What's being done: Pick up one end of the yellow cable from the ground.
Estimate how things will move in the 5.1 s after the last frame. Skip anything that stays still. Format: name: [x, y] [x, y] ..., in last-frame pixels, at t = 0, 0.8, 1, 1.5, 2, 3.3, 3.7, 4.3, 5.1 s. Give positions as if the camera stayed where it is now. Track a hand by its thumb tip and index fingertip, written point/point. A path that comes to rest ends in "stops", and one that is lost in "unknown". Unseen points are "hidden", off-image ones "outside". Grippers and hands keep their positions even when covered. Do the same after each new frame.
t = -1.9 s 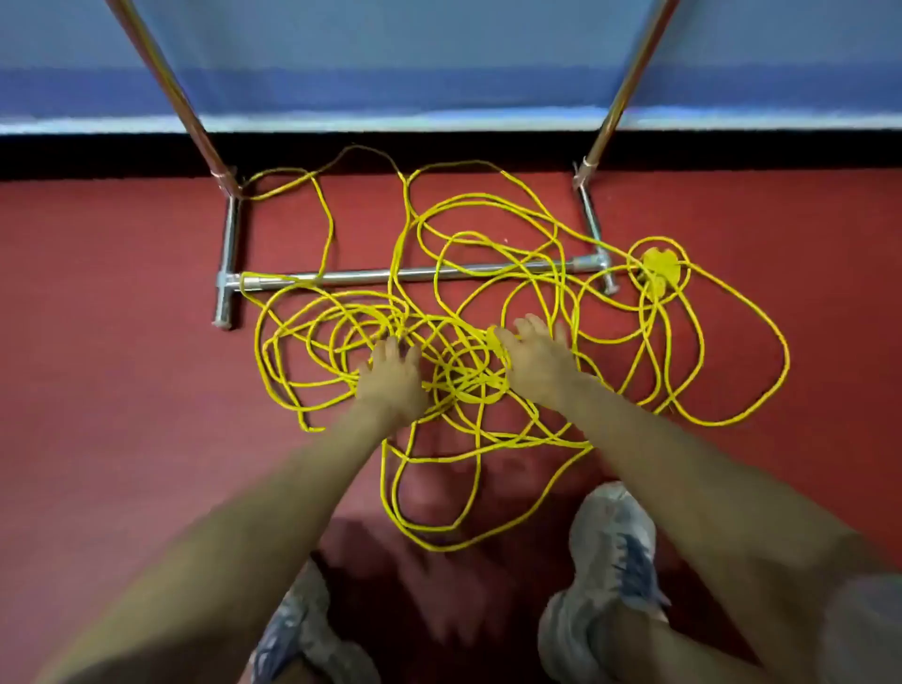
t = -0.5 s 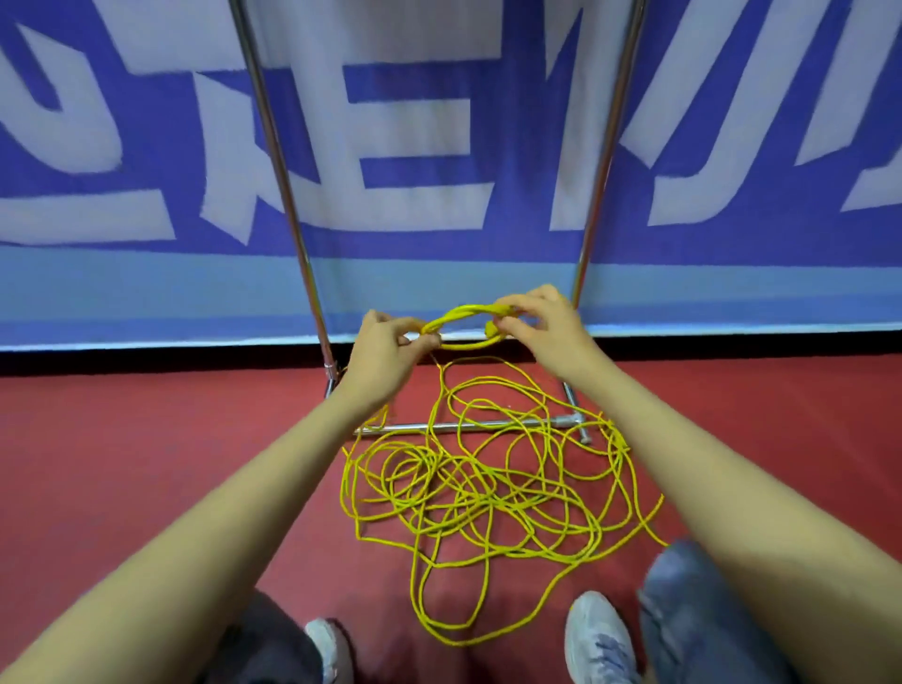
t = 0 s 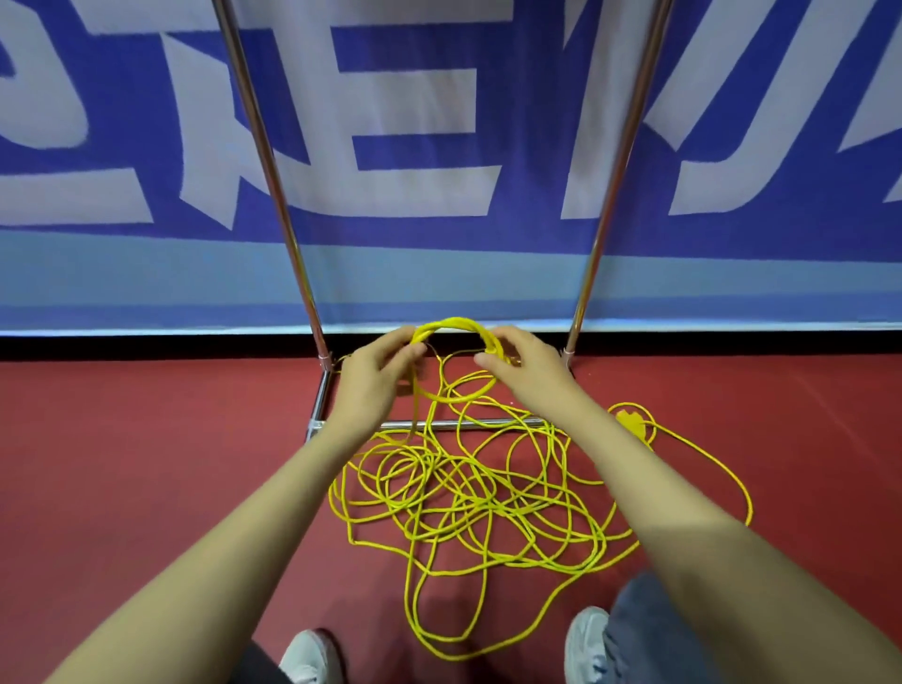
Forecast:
yellow extension cable: [474, 487] [487, 466] [477, 466] [465, 467] [463, 466] [465, 473] [468, 470] [471, 485] [473, 503]
left hand: [417, 344]/[431, 338] [455, 358]/[441, 361] [444, 356]/[426, 364] [426, 353]/[421, 355] [417, 346]/[413, 348] [440, 348]/[448, 340] [439, 406]/[439, 405] [415, 410]/[421, 392] [442, 388]/[442, 373]
right hand: [474, 358]/[478, 348] [503, 338]/[491, 337] [503, 332]/[482, 343] [495, 357]/[496, 333] [479, 328]/[477, 328] [462, 359]/[457, 342] [515, 296]/[500, 297] [560, 312]/[556, 309] [511, 330]/[499, 329]

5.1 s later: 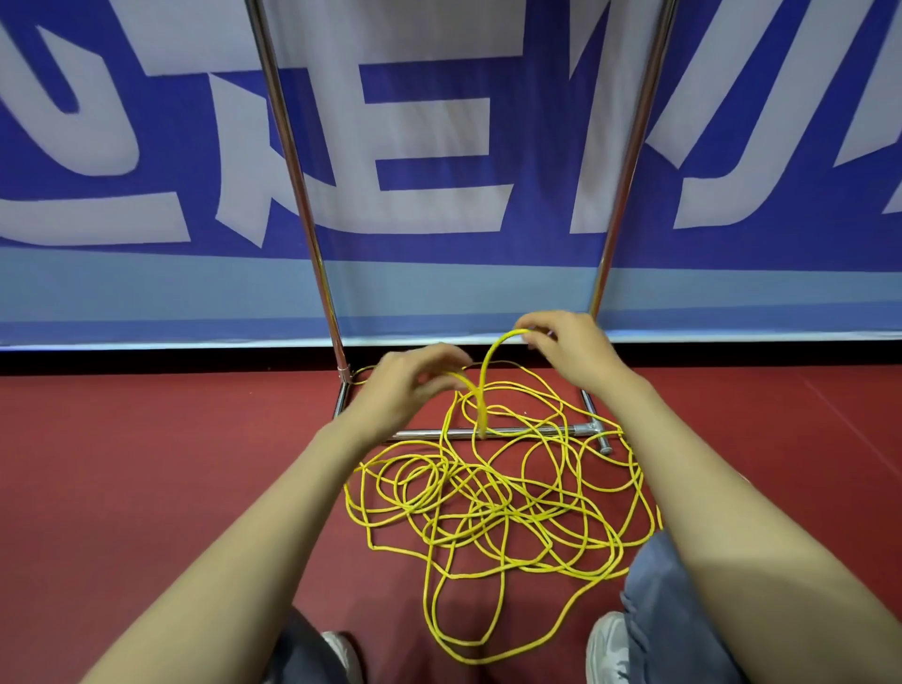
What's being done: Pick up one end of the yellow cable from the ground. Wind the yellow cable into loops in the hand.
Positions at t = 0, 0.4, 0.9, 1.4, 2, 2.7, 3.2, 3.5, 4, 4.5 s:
yellow extension cable: [493, 491] [488, 488] [484, 482] [480, 480] [485, 477] [480, 475] [475, 476] [475, 478] [484, 482] [487, 474]
left hand: [464, 381]/[464, 368] [482, 377]/[451, 352] [395, 361]/[391, 358] [472, 356]/[455, 330] [447, 347]/[447, 341] [466, 350]/[447, 345] [431, 327]/[440, 353] [415, 321]/[428, 319] [433, 348]/[450, 367] [439, 337]/[452, 356]
right hand: [526, 329]/[515, 330] [482, 379]/[473, 369] [533, 329]/[523, 332] [467, 359]/[455, 355] [506, 334]/[492, 329] [481, 356]/[471, 343] [487, 326]/[477, 315] [465, 368]/[455, 355] [475, 361]/[466, 312] [485, 336]/[472, 338]

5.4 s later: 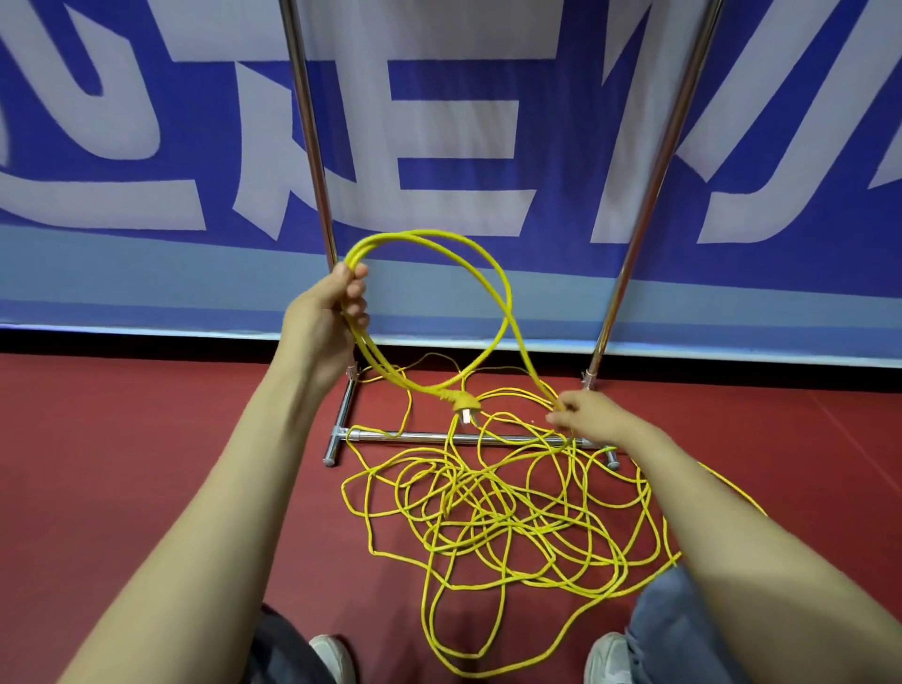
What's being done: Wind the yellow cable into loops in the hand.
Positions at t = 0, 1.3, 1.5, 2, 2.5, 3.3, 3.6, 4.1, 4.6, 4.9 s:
left hand: [350, 265]/[370, 272] [423, 327]/[439, 335] [445, 336]/[461, 343] [443, 341]/[458, 352] [429, 315]/[445, 325] [451, 330]/[461, 363] [406, 299]/[419, 326] [393, 325]/[406, 350] [428, 352]/[440, 333] [381, 287]/[402, 275]
right hand: [546, 418]/[565, 425] [449, 419]/[425, 400] [444, 398]/[451, 367] [441, 384]/[474, 356] [460, 390]/[473, 382] [477, 356]/[489, 327] [503, 377]/[506, 378] [517, 399]/[538, 406] [544, 345]/[540, 357] [540, 409]/[547, 412]

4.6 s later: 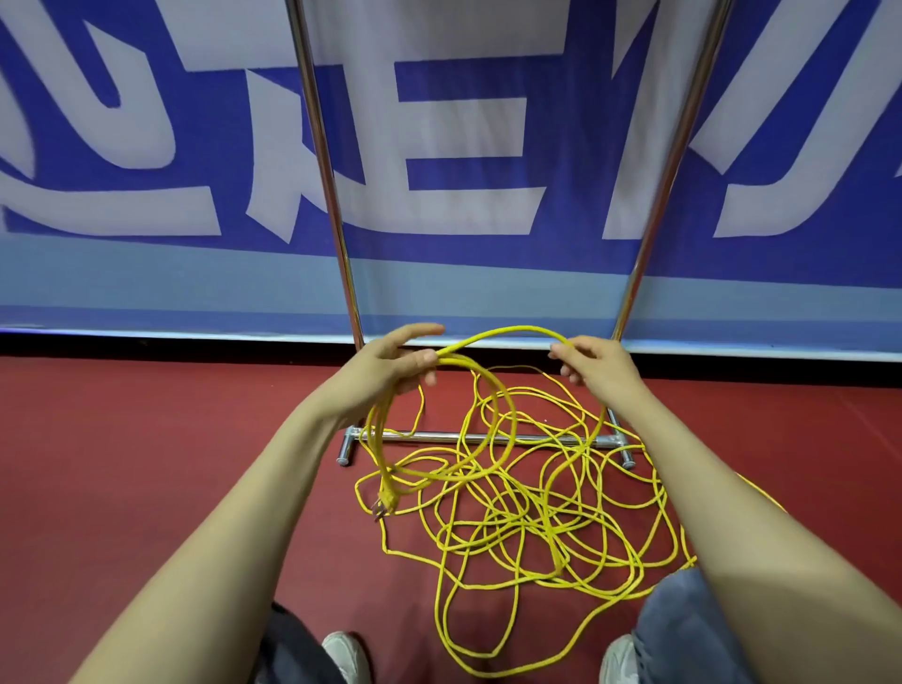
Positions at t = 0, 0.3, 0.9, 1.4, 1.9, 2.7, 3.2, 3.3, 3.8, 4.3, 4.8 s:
left hand: [435, 352]/[447, 334] [387, 288]/[409, 276] [350, 286]/[365, 276] [361, 287]/[369, 276] [410, 311]/[417, 303] [430, 327]/[440, 323] [433, 318]/[443, 321] [422, 321]/[435, 319] [458, 349]/[474, 350] [431, 324]/[452, 321] [408, 329]/[423, 319]
right hand: [554, 344]/[550, 357] [551, 409]/[557, 412] [583, 355]/[569, 354] [520, 384]/[514, 365] [462, 407]/[440, 389] [459, 396]/[452, 383] [476, 387]/[491, 384] [498, 364]/[505, 361] [475, 358]/[480, 360] [495, 395]/[500, 373] [528, 328]/[514, 317]

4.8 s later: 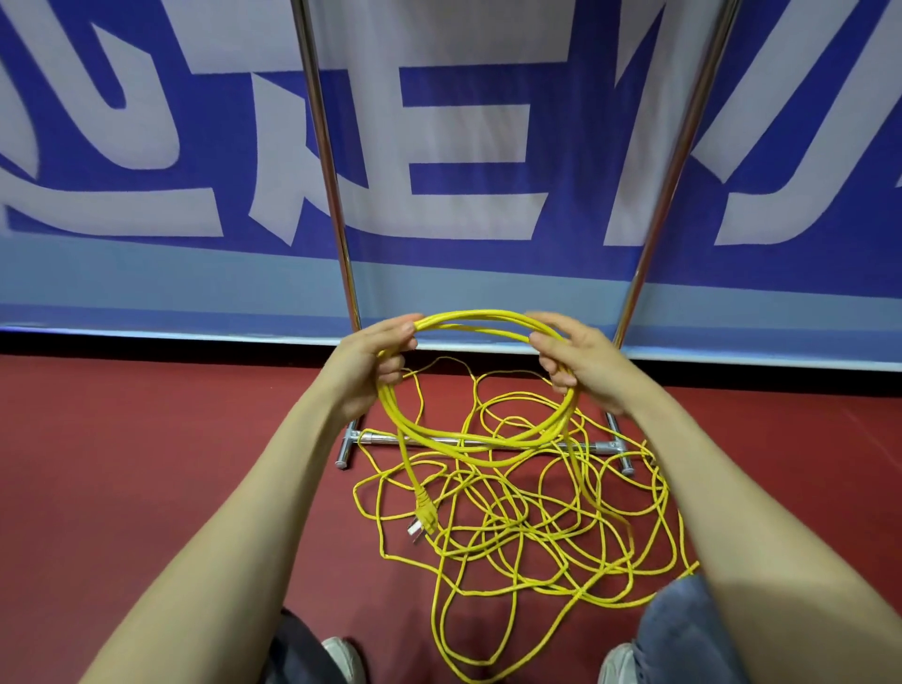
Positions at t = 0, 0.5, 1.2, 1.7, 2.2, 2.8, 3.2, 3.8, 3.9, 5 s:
left hand: [410, 333]/[425, 323] [418, 349]/[441, 346] [368, 295]/[385, 288] [373, 309]/[380, 303] [364, 303]/[367, 299] [424, 327]/[435, 316] [432, 333]/[444, 321] [434, 333]/[452, 320] [425, 330]/[444, 317] [397, 311]/[419, 314]
right hand: [530, 334]/[516, 322] [537, 355]/[511, 329] [542, 432]/[553, 443] [564, 404]/[560, 411] [508, 438]/[479, 427] [431, 422]/[465, 390] [465, 383]/[461, 368] [468, 414]/[486, 410] [481, 405]/[499, 402] [489, 395]/[497, 365]

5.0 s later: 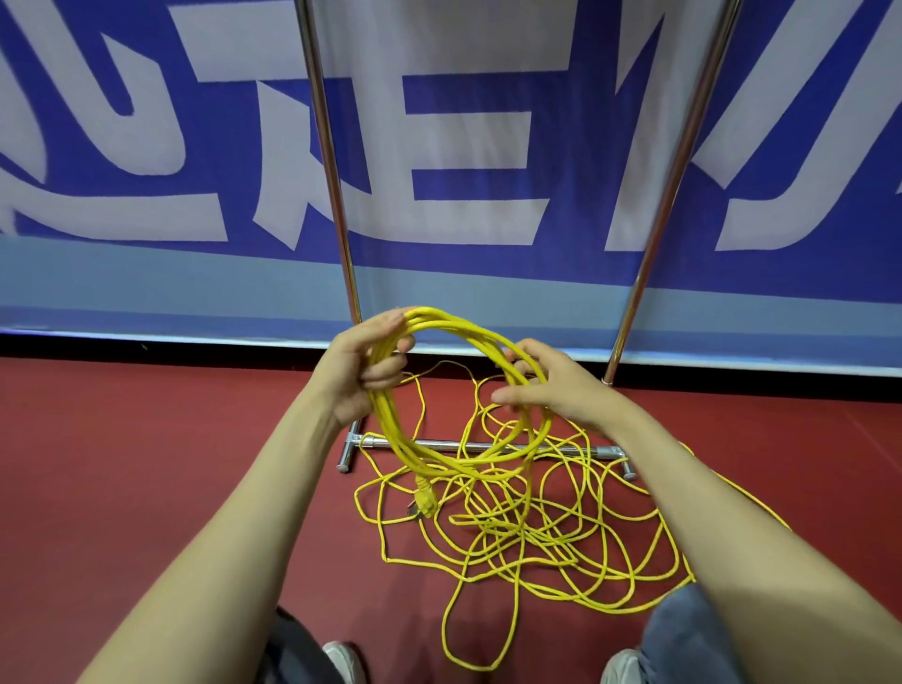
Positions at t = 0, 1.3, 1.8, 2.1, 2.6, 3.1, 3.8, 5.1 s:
left hand: [399, 316]/[421, 319] [397, 312]/[425, 301] [385, 318]/[408, 307] [340, 283]/[349, 273] [376, 306]/[383, 293] [389, 320]/[399, 313] [389, 315]/[397, 305] [431, 316]/[444, 309]
right hand: [490, 399]/[498, 369] [511, 442]/[506, 420] [567, 359]/[570, 372] [548, 451]/[559, 458] [545, 379]/[552, 384] [473, 437]/[433, 433] [502, 431]/[476, 439] [490, 423]/[531, 369]

